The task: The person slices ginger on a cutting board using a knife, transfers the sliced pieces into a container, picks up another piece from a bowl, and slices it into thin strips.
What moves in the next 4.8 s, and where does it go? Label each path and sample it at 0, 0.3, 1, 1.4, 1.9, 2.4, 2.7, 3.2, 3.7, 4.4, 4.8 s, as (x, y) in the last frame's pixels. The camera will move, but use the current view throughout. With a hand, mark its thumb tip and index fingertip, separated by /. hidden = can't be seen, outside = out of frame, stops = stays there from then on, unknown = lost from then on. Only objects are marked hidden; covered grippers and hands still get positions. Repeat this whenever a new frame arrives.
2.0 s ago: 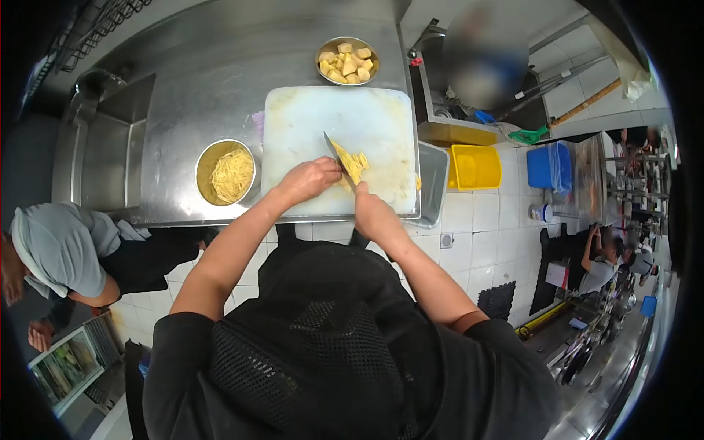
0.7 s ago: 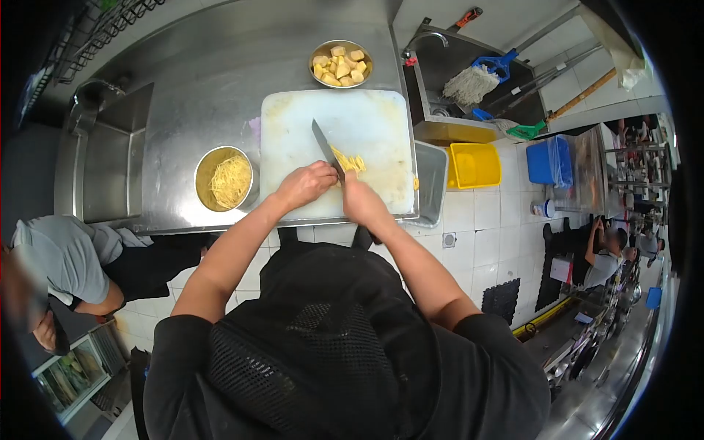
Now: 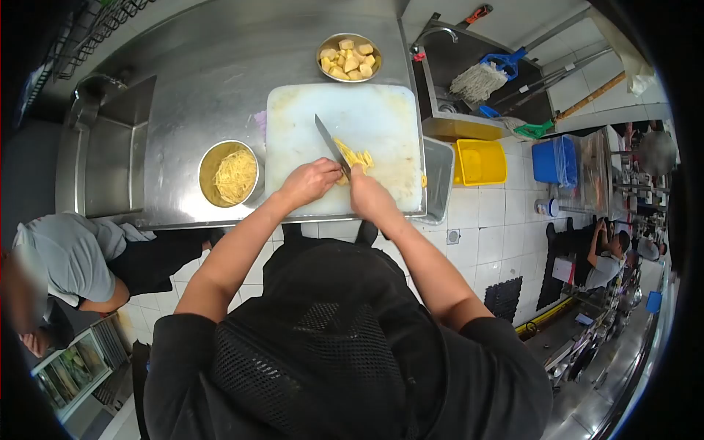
large kitchen knife: (339, 156) (337, 154) (340, 163) (337, 156) (333, 157) (334, 162) (334, 163) (342, 171) (343, 179) (335, 167) (332, 157)
left hand: (330, 179)/(338, 173) (331, 178)/(336, 174) (328, 180)/(334, 176) (327, 174)/(336, 170) (327, 177)/(335, 173) (327, 177)/(332, 173) (326, 177)/(333, 172) (319, 164)/(320, 160) (328, 178)/(331, 172) stops
right hand: (361, 186)/(358, 175) (358, 183)/(356, 171) (353, 196)/(352, 183) (352, 186)/(351, 174) (355, 187)/(353, 175) (352, 193)/(351, 181) (353, 193)/(352, 183) (359, 199)/(361, 191) (358, 211)/(361, 199) (353, 199)/(353, 189) (348, 184)/(347, 175)

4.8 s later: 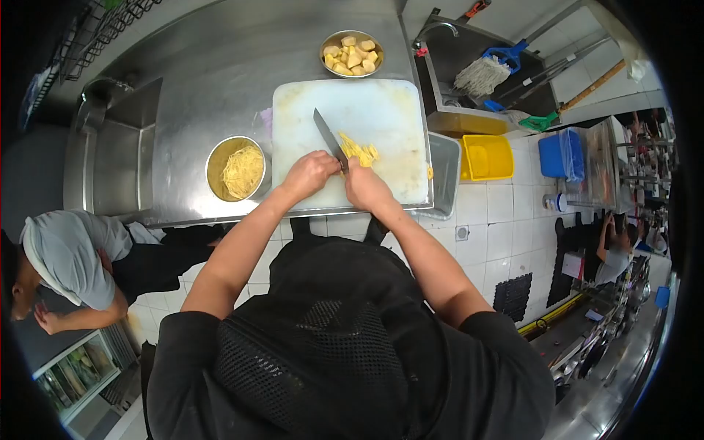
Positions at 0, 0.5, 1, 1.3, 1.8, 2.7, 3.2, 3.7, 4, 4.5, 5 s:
large kitchen knife: (338, 151) (336, 150) (337, 153) (342, 155) (333, 147) (378, 142) (346, 163) (348, 171) (353, 193) (414, 175) (399, 181)
left hand: (329, 171)/(334, 169) (330, 170)/(336, 166) (328, 171)/(335, 168) (328, 170)/(333, 167) (327, 169)/(332, 165) (338, 161)/(340, 160) (357, 212)/(366, 183) (367, 220)/(375, 176) (375, 186)/(379, 156) (354, 145)/(346, 130) (367, 153)/(321, 140)
right hand: (354, 177)/(353, 168) (353, 177)/(352, 169) (352, 181)/(353, 177) (356, 173)/(356, 167) (344, 171)/(347, 164) (386, 168)/(389, 157) (370, 190)/(382, 179) (375, 195)/(383, 186) (374, 210)/(385, 201) (425, 189)/(420, 191) (406, 188)/(407, 193)

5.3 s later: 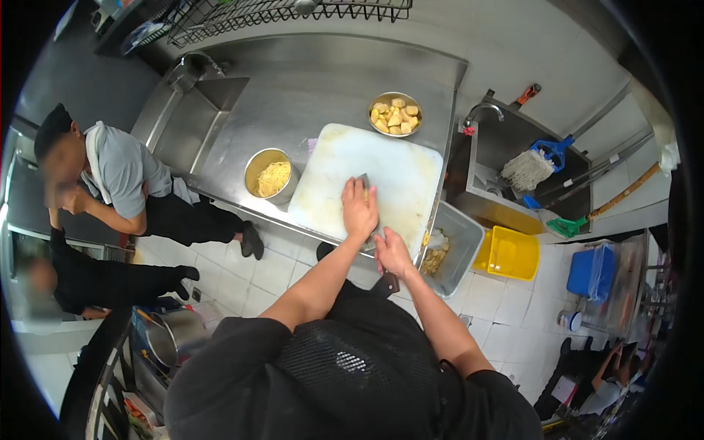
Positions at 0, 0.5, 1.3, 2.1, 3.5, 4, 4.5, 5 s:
large kitchen knife: (374, 227) (308, 199) (372, 194) (378, 197) (383, 210) (376, 219) stops
pile of thin ginger strips: (362, 200) (275, 173) hidden hidden hidden hidden hidden hidden
left hand: (373, 186)/(354, 174) (266, 146)/(269, 147) (278, 164)/(278, 165) (275, 180)/(286, 174) (363, 197)/(363, 192) (350, 198)/(351, 194) (358, 202)/(359, 199) (357, 204)/(359, 200)
right hand: (374, 234)/(377, 236) (313, 205)/(318, 209) (371, 215)/(378, 218) (382, 213)/(390, 212) (386, 229)/(392, 226) (384, 247)/(388, 239) stops

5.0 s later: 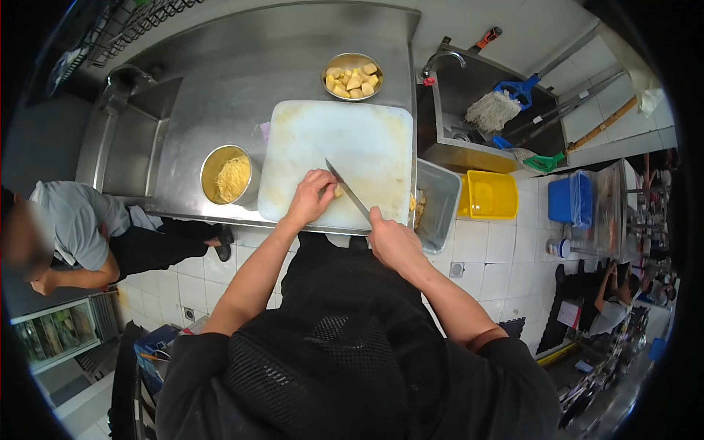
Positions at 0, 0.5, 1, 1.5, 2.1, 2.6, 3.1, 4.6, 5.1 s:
large kitchen knife: (356, 201) (353, 200) (346, 193) (350, 197) (348, 199) (343, 191) (353, 205) (342, 191) (340, 189)
right hand: (375, 228)/(377, 218) (371, 227)/(373, 219) (369, 221)/(367, 212) (374, 226)/(373, 218) (366, 225)/(366, 215) (361, 218)/(360, 208) (374, 233)/(374, 224) (359, 215)/(360, 206) (357, 217)/(359, 207)

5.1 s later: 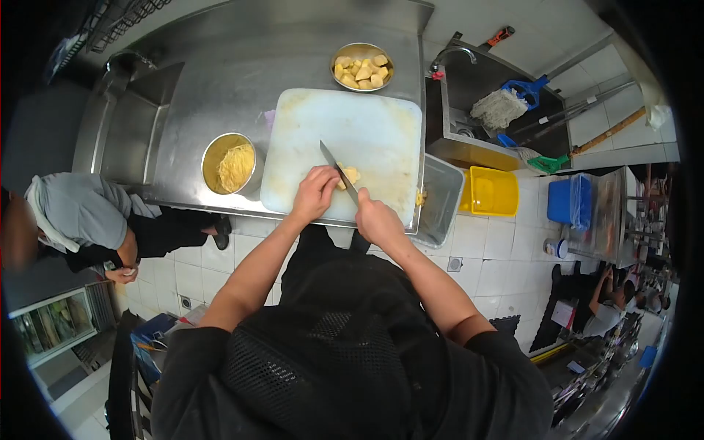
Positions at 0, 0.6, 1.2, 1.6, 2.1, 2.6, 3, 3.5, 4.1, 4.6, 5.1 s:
large kitchen knife: (347, 181) (351, 189) (354, 190) (354, 192) (356, 194) (355, 195) (344, 183) (343, 182) (348, 189) (350, 181) (362, 181)
right hand: (363, 211)/(364, 200) (366, 219)/(369, 208) (374, 219)/(378, 208) (374, 221)/(375, 210) (376, 225)/(379, 214) (375, 225)/(376, 213) (359, 210)/(360, 199) (360, 210)/(361, 200) (366, 216)/(366, 207) (365, 212)/(368, 202) (375, 210)/(381, 201)

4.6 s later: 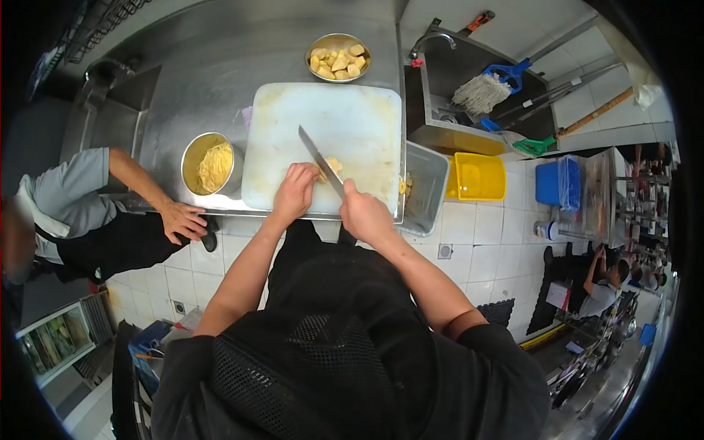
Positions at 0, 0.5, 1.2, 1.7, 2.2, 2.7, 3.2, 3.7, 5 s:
large kitchen knife: (330, 173) (343, 172) (344, 177) (340, 175) (368, 217) (370, 206) (365, 183) (343, 190) (342, 193)
right hand: (347, 203)/(350, 193) (358, 200)/(363, 191) (362, 206)/(366, 196) (357, 204)/(361, 195) (391, 244)/(395, 235) (391, 232)/(395, 224) (382, 207)/(386, 199) (362, 217)/(368, 208) (364, 223)/(370, 213)

